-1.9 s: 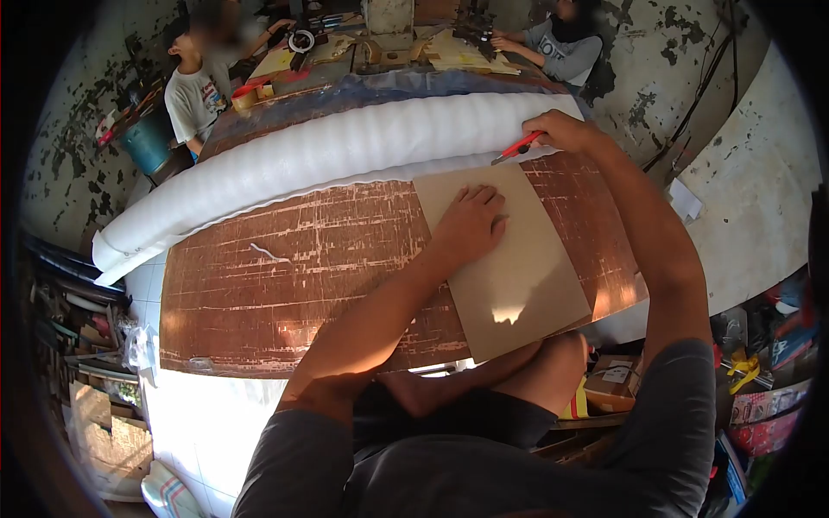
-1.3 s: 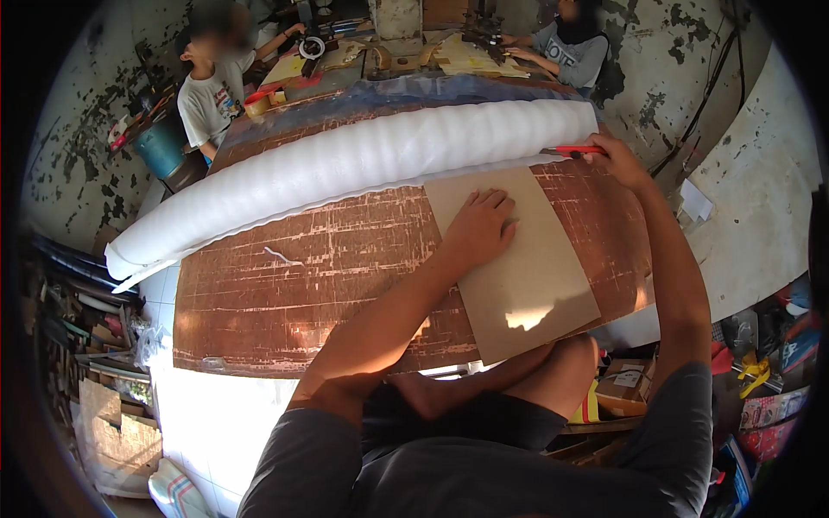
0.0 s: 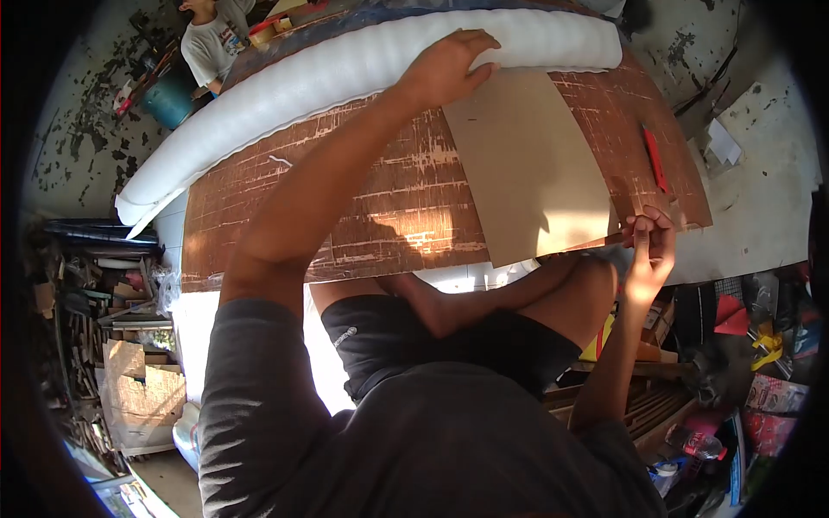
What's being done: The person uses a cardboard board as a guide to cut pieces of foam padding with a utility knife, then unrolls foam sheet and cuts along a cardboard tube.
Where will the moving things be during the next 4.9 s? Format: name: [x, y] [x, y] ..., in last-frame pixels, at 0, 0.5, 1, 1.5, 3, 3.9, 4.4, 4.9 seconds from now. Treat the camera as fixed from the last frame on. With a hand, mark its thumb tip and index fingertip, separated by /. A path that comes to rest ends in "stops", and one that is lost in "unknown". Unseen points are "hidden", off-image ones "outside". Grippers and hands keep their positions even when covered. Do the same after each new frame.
brown cardboard board: [531, 166] [531, 166] [533, 165] [537, 167] [514, 150] [428, 183] [468, 225] [573, 186]
white foam sheet roll: [352, 71] [355, 65] [352, 69] [347, 68] [298, 50] stops
rectangular white foam piece: hidden hidden hidden hidden hidden hidden [428, 111] [381, 157]
left hand: [495, 67]/[497, 45] [445, 37]/[421, 17] [453, 45]/[426, 19] [448, 63]/[432, 16] [376, 227]/[399, 224] [366, 243]/[376, 217] [384, 273]/[397, 264] [344, 236]/[368, 224]
right hand: [643, 220]/[649, 208] [536, 277]/[530, 265] [546, 258]/[534, 246] [547, 216]/[532, 220] [522, 314]/[513, 296] [544, 279]/[550, 250] [542, 267]/[545, 247] [633, 246]/[638, 226]

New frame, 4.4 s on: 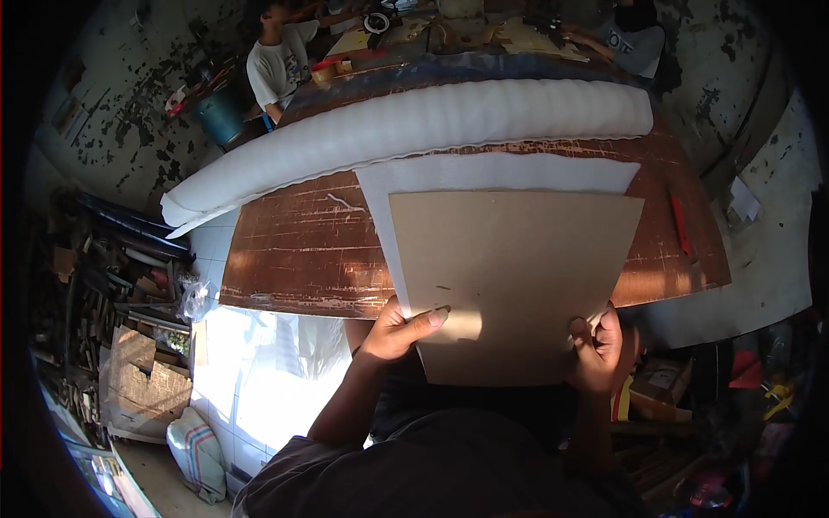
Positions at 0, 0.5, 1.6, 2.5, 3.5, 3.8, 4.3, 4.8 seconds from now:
brown cardboard board: [508, 282] [604, 250] [619, 267] [590, 245] [594, 239] [589, 250] [586, 265] [577, 271]
white foam sheet roll: [408, 120] [408, 120] [408, 120] [408, 120] [408, 120] [408, 120] [408, 120] [514, 114]
rectangular white foam piece: [486, 176] [440, 212] [354, 211] [250, 365] [260, 380] [260, 380] hidden hidden
left hand: [434, 317]/[445, 310] [403, 279]/[424, 272] [297, 248]/[308, 235] [262, 389]/[264, 389] [283, 374]/[286, 373] [233, 357]/[235, 355] [266, 182]/[255, 159] [368, 151]/[377, 97]
right hand: [573, 322]/[576, 305] [653, 304]/[658, 286] [669, 304]/[661, 284] [637, 285]/[624, 273] [644, 282]/[632, 265] [636, 286]/[629, 271] [647, 294]/[645, 283] [633, 309]/[632, 309]

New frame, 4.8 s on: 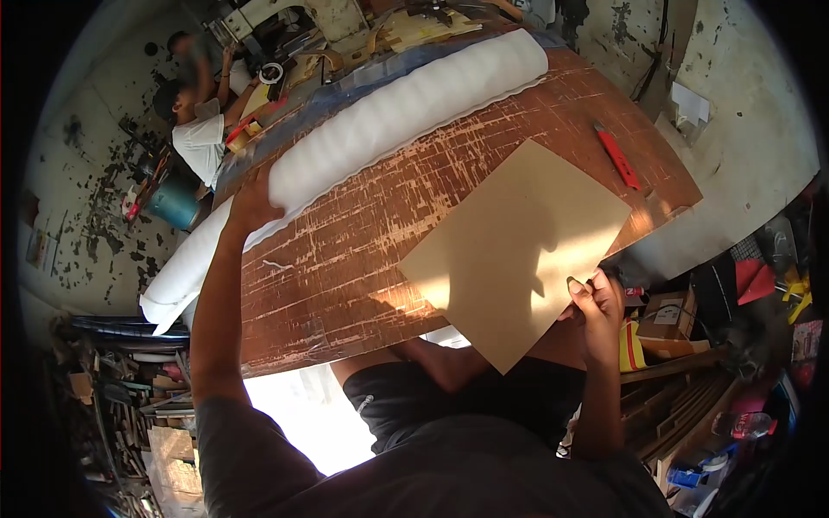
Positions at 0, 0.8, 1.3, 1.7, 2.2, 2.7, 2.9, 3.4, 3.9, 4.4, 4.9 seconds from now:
red utility knife: [615, 155] [615, 155] [615, 155] [615, 155] [615, 155] [609, 146] [609, 145] [617, 166] [644, 218] [619, 257] [632, 266]
white foam sheet roll: [347, 142] [370, 107] [402, 130] [404, 120] [355, 133] [332, 147] [347, 143] [360, 135] [358, 122] [374, 114] [385, 124]
left hand: [280, 211]/[270, 158] [302, 158]/[305, 95] [354, 164]/[369, 108] [388, 138]/[396, 75] [422, 113]/[414, 70] [289, 185]/[275, 172] [301, 223]/[296, 214] [318, 212]/[319, 178] [328, 208]/[309, 178] [369, 180]/[366, 157] [386, 181]/[408, 158]
right hand: [577, 278]/[578, 277] [572, 282]/[579, 279] [570, 281]/[576, 276] [569, 278]/[567, 291] [604, 237]/[602, 250] [623, 155]/[635, 141] [615, 159]/[624, 150] [625, 182]/[633, 174] [625, 224]/[628, 231] [588, 263]/[592, 261] [591, 279]/[607, 286]

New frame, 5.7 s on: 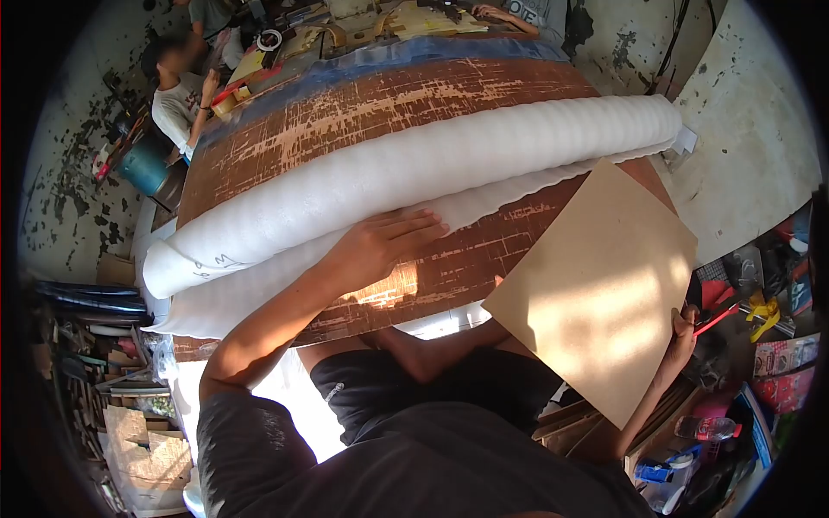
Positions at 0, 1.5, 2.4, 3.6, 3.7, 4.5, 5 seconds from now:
red utility knife: [716, 319] [666, 262] [604, 240] [610, 251] [609, 251] [601, 241] [597, 233]
brown cardboard board: [600, 287] [560, 219] [533, 212] [530, 220] [529, 218] [521, 210] [517, 207]
white foam sheet roll: [408, 175] [378, 196] [384, 168] [380, 163] [381, 162] [380, 180] [380, 181]
long cardboard tube: hidden hidden hidden [610, 102] [611, 101] [432, 70] [431, 70]
left hand: [413, 251]/[442, 234] [421, 332]/[453, 311] [337, 144]/[333, 111] [319, 128]/[337, 86] [323, 136]/[339, 99] [342, 101]/[344, 74] [321, 95]/[326, 77]
right hand: [679, 312]/[681, 321] [624, 255]/[633, 270] [573, 246]/[581, 248] [580, 248]/[584, 252] [579, 249]/[583, 252] [571, 238]/[578, 250] [568, 237]/[577, 250]

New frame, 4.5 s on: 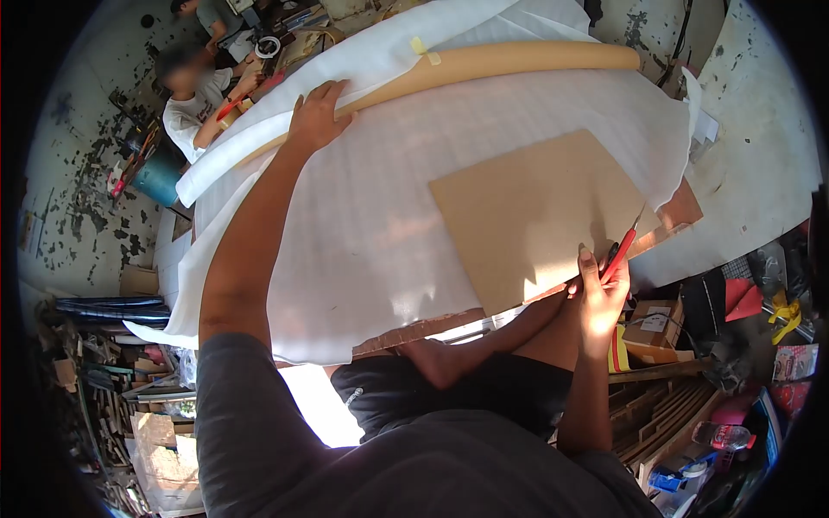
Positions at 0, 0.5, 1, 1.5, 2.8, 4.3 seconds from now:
red utility knife: [620, 251] [615, 243] [621, 233] [486, 150] [446, 90] [424, 94]
long cardboard tube: [434, 69] [434, 69] [430, 72] [417, 94] stops
left hand: [342, 110]/[341, 82] [321, 105]/[324, 85] [309, 93]/[309, 82] [301, 106]/[295, 99] [330, 102]/[310, 89] [326, 106]/[310, 91]
right hand: [588, 250]/[596, 261] [585, 248]/[595, 261] [601, 247]/[610, 258] [494, 171]/[505, 164] [441, 80]/[437, 89] [428, 95]/[420, 106]

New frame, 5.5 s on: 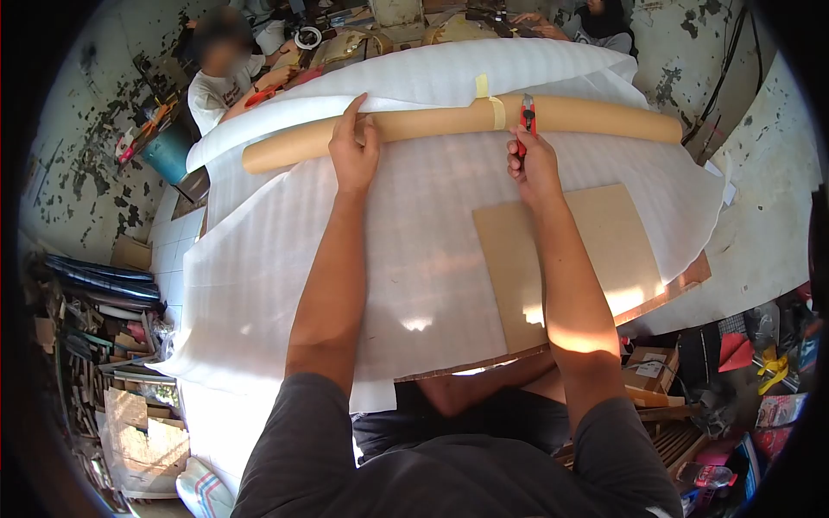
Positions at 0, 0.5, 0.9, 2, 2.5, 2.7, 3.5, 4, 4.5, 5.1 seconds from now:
red utility knife: [526, 123] [522, 127] [522, 125] [519, 128] [517, 123] [516, 123] [553, 111] stops
white foam sheet roll: [421, 227] [423, 209] [416, 209] [384, 237] [364, 250] [371, 246] hidden hidden [392, 221] [401, 218]
left hand: [369, 121]/[363, 96] [349, 67]/[338, 42] [380, 55]/[382, 19] [261, 271]/[252, 242] [276, 294]/[259, 261] [283, 278]/[268, 245] unknown
right hand: [518, 127]/[512, 132] [505, 138]/[503, 143] [505, 137]/[504, 145] [499, 139]/[500, 147] [505, 143]/[504, 147] [509, 142]/[507, 145] [541, 128]/[540, 131] stops

